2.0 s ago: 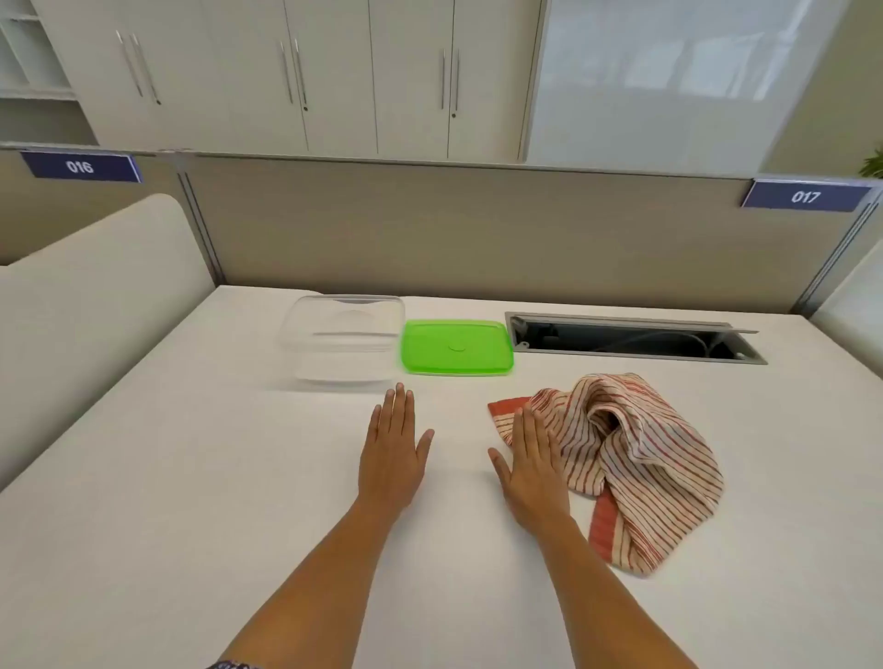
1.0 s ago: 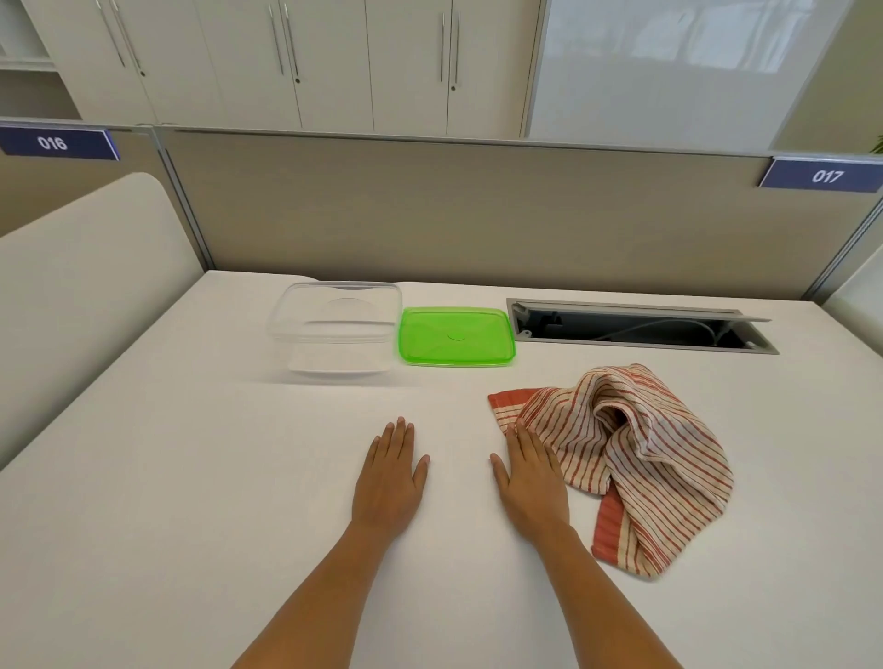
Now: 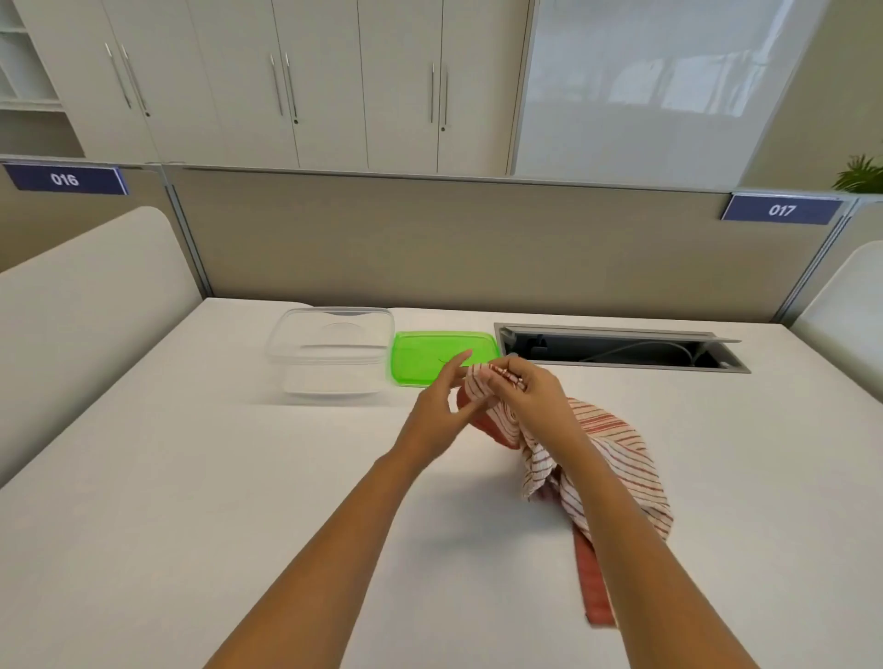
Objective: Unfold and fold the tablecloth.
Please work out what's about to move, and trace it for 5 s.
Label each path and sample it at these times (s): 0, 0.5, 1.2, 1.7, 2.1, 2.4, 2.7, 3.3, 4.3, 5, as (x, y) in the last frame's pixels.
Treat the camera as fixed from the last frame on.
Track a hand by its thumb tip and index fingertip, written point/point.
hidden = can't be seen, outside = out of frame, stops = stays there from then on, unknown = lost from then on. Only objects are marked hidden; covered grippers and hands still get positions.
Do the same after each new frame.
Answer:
red and white striped cloth: (586, 462) (563, 439) (621, 409) (523, 416) (493, 425) (490, 431) (479, 434) (479, 432) (551, 291) (545, 364)
left hand: (493, 396)/(477, 355) (507, 317)/(511, 309) (368, 342)/(370, 337) (316, 261)/(320, 263) (474, 238)/(472, 237) (483, 238)/(491, 236) (477, 243)/(489, 238) (484, 228)/(488, 224) (520, 377)/(501, 369) (359, 383)/(353, 383)
right hand: (481, 369)/(480, 374) (517, 253)/(530, 264) (820, 119)/(833, 145) (719, 245)/(718, 253) (526, 252)/(535, 244) (493, 237)/(504, 225) (488, 248)/(487, 224) (486, 242)/(503, 214) (575, 65)/(599, 68) (716, 208)/(729, 214)

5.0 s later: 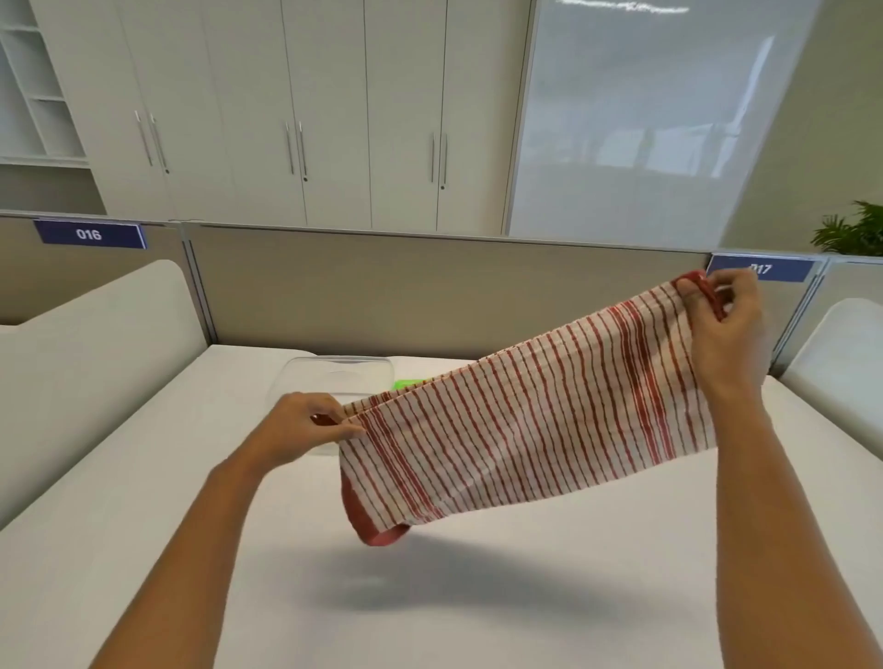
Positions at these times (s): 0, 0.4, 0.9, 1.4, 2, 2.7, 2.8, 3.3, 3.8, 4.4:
red and white striped cloth: (538, 418) (534, 438) (528, 441) (497, 531) (502, 537) (498, 538) (498, 541) stops
left hand: (359, 434)/(353, 434) (347, 442)/(347, 433) (342, 399)/(330, 404) (351, 444)/(341, 433) (377, 508)/(382, 517) (365, 575)/(338, 580) (359, 586)/(339, 594) (330, 551)/(334, 530) (353, 578)/(352, 535) (359, 573)/(356, 541)
right hand: (688, 276)/(701, 281) (698, 313)/(709, 320) (714, 338)/(724, 347) (631, 448)/(636, 451) (626, 525)/(633, 524) (652, 532)/(654, 530) (652, 534)/(653, 530) (658, 540)/(656, 535) stops

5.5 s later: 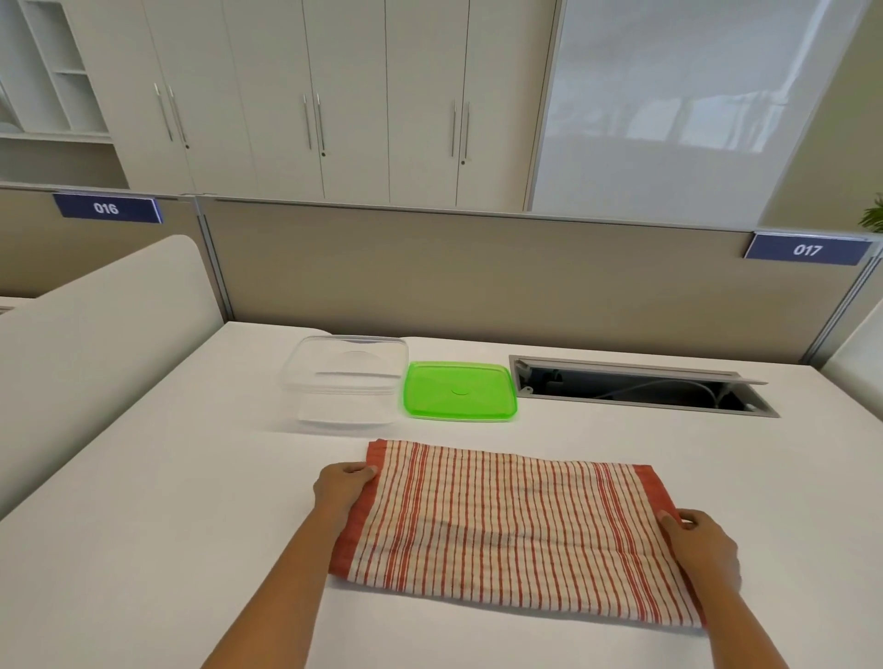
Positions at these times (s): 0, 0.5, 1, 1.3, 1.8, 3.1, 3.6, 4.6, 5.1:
red and white striped cloth: (510, 530) (508, 527) (509, 526) (507, 527) (469, 520) (465, 450) (472, 515) (475, 523) (475, 524)
left hand: (376, 466)/(370, 469) (372, 448)/(365, 450) (410, 454)/(397, 469) (393, 463)/(376, 445) (404, 428)/(418, 403) (406, 379)/(414, 360) (418, 485)/(401, 469) (460, 538)/(451, 519) (411, 502)/(403, 482)
right hand: (666, 514)/(673, 517) (673, 514)/(677, 516) (669, 506)/(673, 511) (678, 502)/(681, 510) (536, 405)/(535, 405) (524, 435)/(516, 437) (532, 499)/(536, 500) (506, 492)/(516, 455) (527, 504)/(542, 491)

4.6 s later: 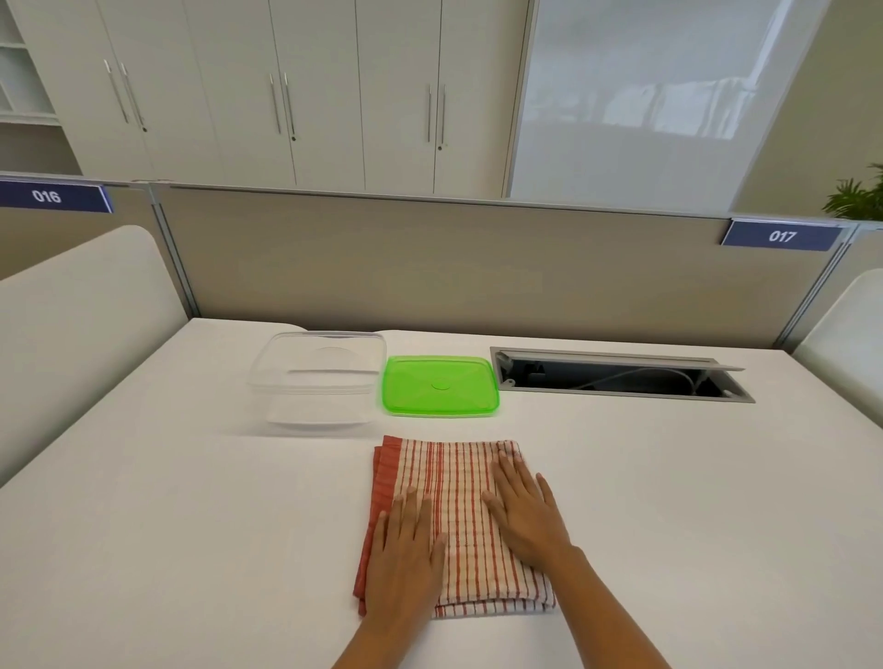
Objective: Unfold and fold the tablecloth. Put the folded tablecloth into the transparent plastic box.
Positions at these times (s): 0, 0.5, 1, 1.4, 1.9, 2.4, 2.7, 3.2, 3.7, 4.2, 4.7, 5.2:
red and white striped cloth: (458, 524) (457, 528) (411, 529) (407, 501) (400, 505) (399, 504) (398, 506) (398, 511) (403, 501) (413, 426) (379, 396) (368, 361)
left hand: (443, 542)/(433, 521) (391, 507)/(383, 486) (413, 417)/(428, 431) (400, 427)/(402, 418) (369, 444)/(370, 438) (383, 442)/(369, 441) (379, 441)/(362, 441) (394, 461)/(369, 460) (404, 442)/(409, 426) (402, 359)/(406, 343) (352, 361)/(353, 347) (325, 385)/(332, 379)
right hand: (489, 491)/(499, 452) (511, 502)/(526, 487) (425, 479)/(416, 449) (356, 557)/(388, 490) (360, 651)/(354, 608) (356, 589)/(355, 564) (370, 574)/(359, 564) (377, 578)/(363, 565) (385, 551)/(386, 548) (433, 462)/(433, 447) (415, 454)/(412, 441) (453, 371)/(446, 354)

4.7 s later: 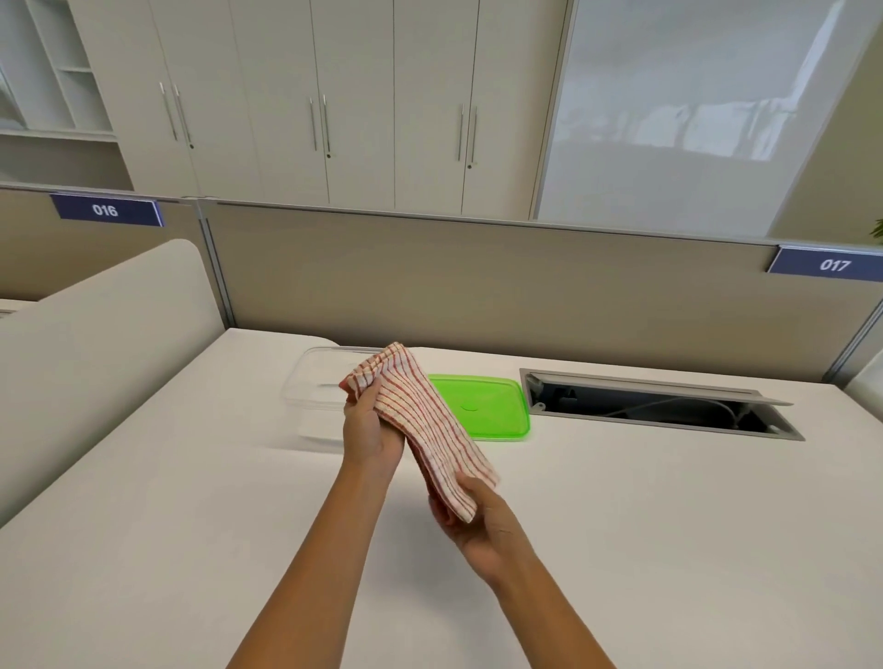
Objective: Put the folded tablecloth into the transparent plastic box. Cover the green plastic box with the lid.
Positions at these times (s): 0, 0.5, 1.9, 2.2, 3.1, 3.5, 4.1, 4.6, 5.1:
red and white striped cloth: (428, 428) (426, 402) (359, 391) (359, 393) (362, 388) (345, 380) stops
green plastic lid: (476, 407) (476, 407) (476, 407) (476, 407) (483, 405) (458, 366) (402, 349) (358, 369) (350, 376)
left hand: (387, 381)/(387, 366) (358, 403)/(366, 398) (334, 383)/(329, 375) (330, 387)/(326, 387) (340, 379)/(342, 368) (384, 339)/(390, 334) (335, 324)/(343, 322) (296, 349)/(296, 342) (291, 360)/(293, 355)
right hand: (447, 479)/(444, 466) (487, 395)/(480, 377) (389, 377)/(388, 376) (393, 376)/(389, 374) (515, 443)/(494, 423) (469, 336)/(471, 322) (454, 349)/(473, 328) (401, 379)/(423, 361) (391, 380)/(412, 365)

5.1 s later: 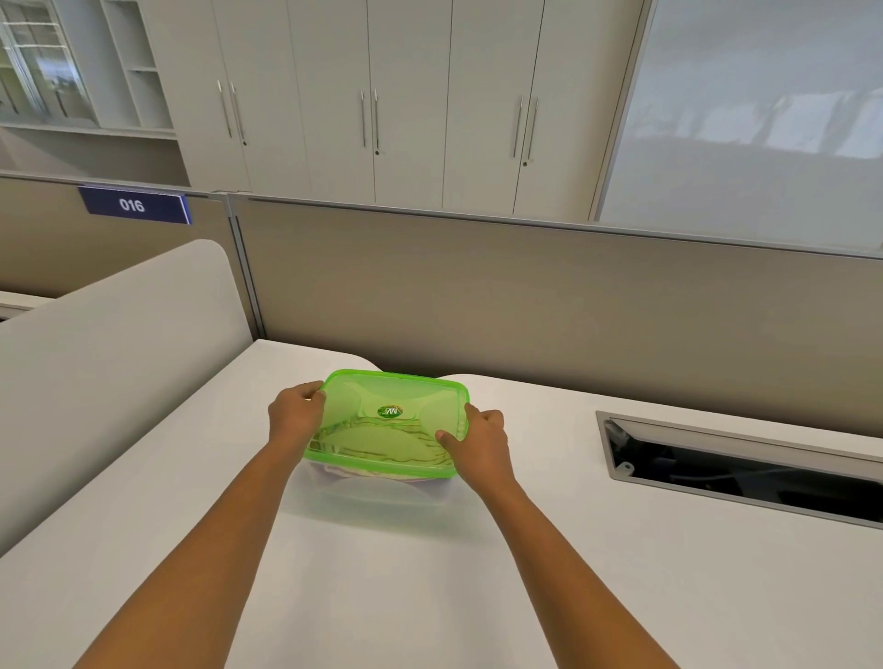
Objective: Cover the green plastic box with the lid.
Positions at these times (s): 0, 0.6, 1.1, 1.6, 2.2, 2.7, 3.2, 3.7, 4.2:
left hand: (318, 393)/(320, 385) (325, 387)/(326, 385) (326, 377)/(321, 388) (328, 376)/(315, 392) (329, 373)/(324, 391) (337, 379)/(331, 394) (329, 375)/(326, 391) (307, 402)/(312, 403) (301, 446)/(299, 438)
right hand: (439, 431)/(465, 409) (467, 405)/(472, 405) (464, 395)/(458, 400) (471, 393)/(467, 403) (468, 397)/(464, 407) (469, 397)/(463, 404) (469, 396)/(466, 402) (459, 424)/(472, 426) (479, 476)/(476, 460)

